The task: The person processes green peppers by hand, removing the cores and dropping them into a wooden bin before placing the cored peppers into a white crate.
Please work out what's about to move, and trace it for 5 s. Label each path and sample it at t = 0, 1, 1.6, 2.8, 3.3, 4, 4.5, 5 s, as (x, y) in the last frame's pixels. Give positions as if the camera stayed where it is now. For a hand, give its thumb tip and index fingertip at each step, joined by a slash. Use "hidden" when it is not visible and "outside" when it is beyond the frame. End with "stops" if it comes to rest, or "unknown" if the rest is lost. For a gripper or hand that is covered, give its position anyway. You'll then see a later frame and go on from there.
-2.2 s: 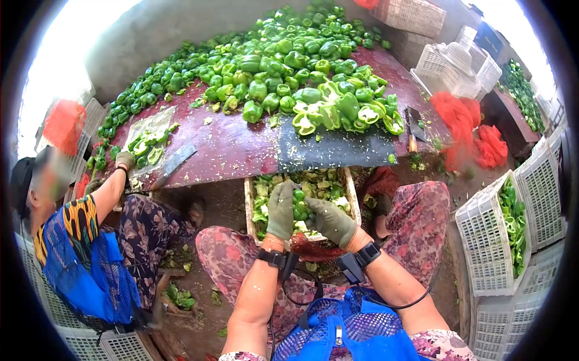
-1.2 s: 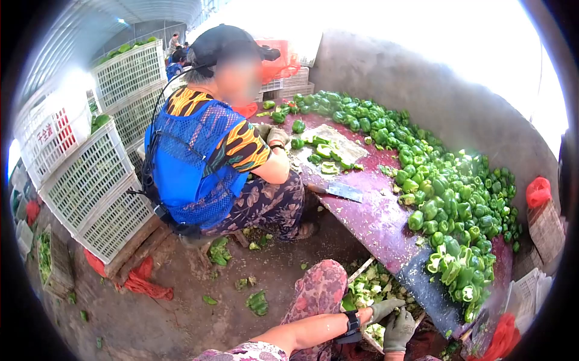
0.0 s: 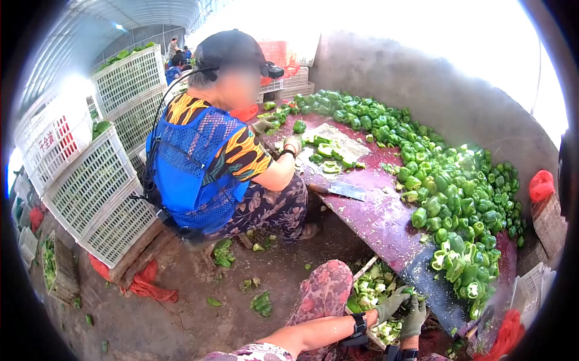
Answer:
dark green bell pepper: (408, 300) (401, 320) (400, 317) (393, 327) (392, 328) (399, 319) (395, 319) (393, 320)
left hand: (410, 296)/(410, 288) (415, 310)/(410, 310) (412, 311)/(409, 310) (411, 317)/(411, 318) (404, 317)/(404, 317) (406, 312)/(404, 312) (406, 314)/(402, 310) (406, 308)/(401, 309)
right hand: (416, 297)/(415, 293) (411, 315)/(407, 313) (392, 331)/(401, 314) (402, 323)/(400, 317) (397, 324)/(397, 317) (394, 319)/(393, 315) (392, 319)/(390, 314) (388, 328)/(394, 311)

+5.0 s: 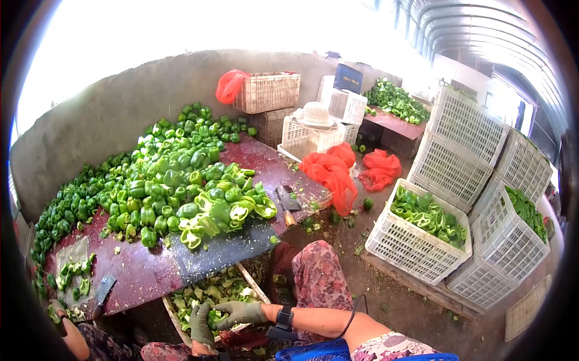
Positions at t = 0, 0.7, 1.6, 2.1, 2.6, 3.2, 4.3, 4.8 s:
dark green bell pepper: (214, 317) (214, 312) (191, 308) (203, 299) (213, 281) (407, 188) hidden hidden
light green split pepper: hidden hidden hidden hidden hidden hidden (269, 210) (217, 289)
left hand: (203, 303)/(207, 305) (216, 305)/(210, 304) (177, 301)/(187, 294) (190, 299)/(200, 291) (185, 300)/(195, 291) (194, 295)/(209, 290) (210, 284)/(223, 285) (205, 291)/(215, 285)
right hand: (218, 326)/(207, 311) (219, 323)/(225, 314) (217, 293)/(221, 277) (206, 308)/(203, 293) (207, 292)/(210, 282) (394, 187)/(398, 184) (271, 219)/(268, 214) (226, 307)/(219, 304)

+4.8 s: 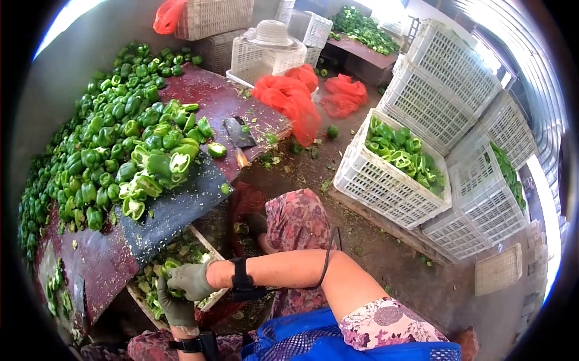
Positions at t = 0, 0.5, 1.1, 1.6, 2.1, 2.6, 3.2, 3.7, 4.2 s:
light green split pepper: (170, 273) (155, 292) (154, 284) (164, 288) (168, 275) (175, 268) (175, 280) (148, 304) (138, 294)
cleaver with wooden handle: (239, 137) (239, 137) (239, 137) (239, 137) (239, 137) (240, 134) (164, 286) (152, 277) (125, 241)
left hand: (158, 280)/(167, 269) (145, 290)/(145, 282) (138, 296)/(141, 280) (164, 292)/(155, 278) (166, 288)/(164, 282) (178, 278)/(174, 274) (172, 288)/(168, 287) (144, 309)/(141, 307) (143, 304)/(136, 295)
right hand: (187, 294)/(178, 291) (172, 276)/(174, 264) (164, 291)/(159, 277) (175, 284)/(156, 276) (201, 215)/(204, 194) (241, 152)/(246, 140) (205, 301)/(191, 285) (183, 294)/(173, 278) (142, 253)/(137, 236)

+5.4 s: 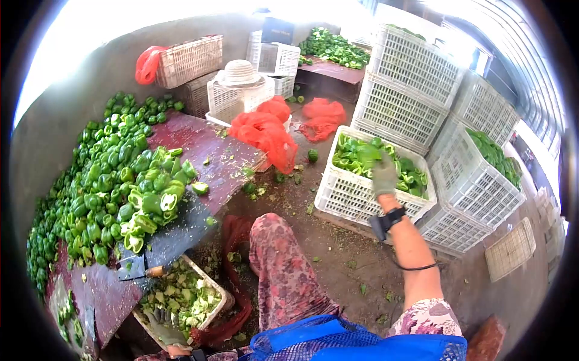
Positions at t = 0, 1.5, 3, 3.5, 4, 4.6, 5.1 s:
green pepper piece: hidden (398, 172) (190, 322) (175, 330) (186, 334) (201, 331) (195, 327)
left hand: (144, 313)/(156, 307) (150, 316)/(157, 315) (176, 323)/(182, 316) (169, 336)/(170, 330) (189, 335)/(184, 333) (202, 338)/(204, 335) (175, 330)/(187, 330)
right hand: (375, 159)/(377, 149) (391, 168)/(397, 166) (180, 307)/(183, 307) (179, 335)/(174, 324) (189, 331)/(173, 328) (204, 326)/(188, 326) (199, 320)/(188, 317)

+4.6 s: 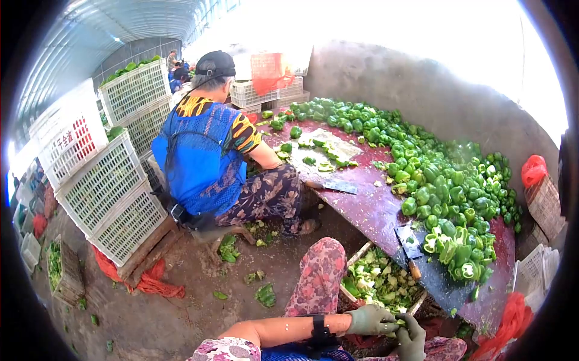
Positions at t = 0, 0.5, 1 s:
left hand: (395, 328)/(388, 325) (401, 305)/(398, 313) (404, 329)/(395, 324)

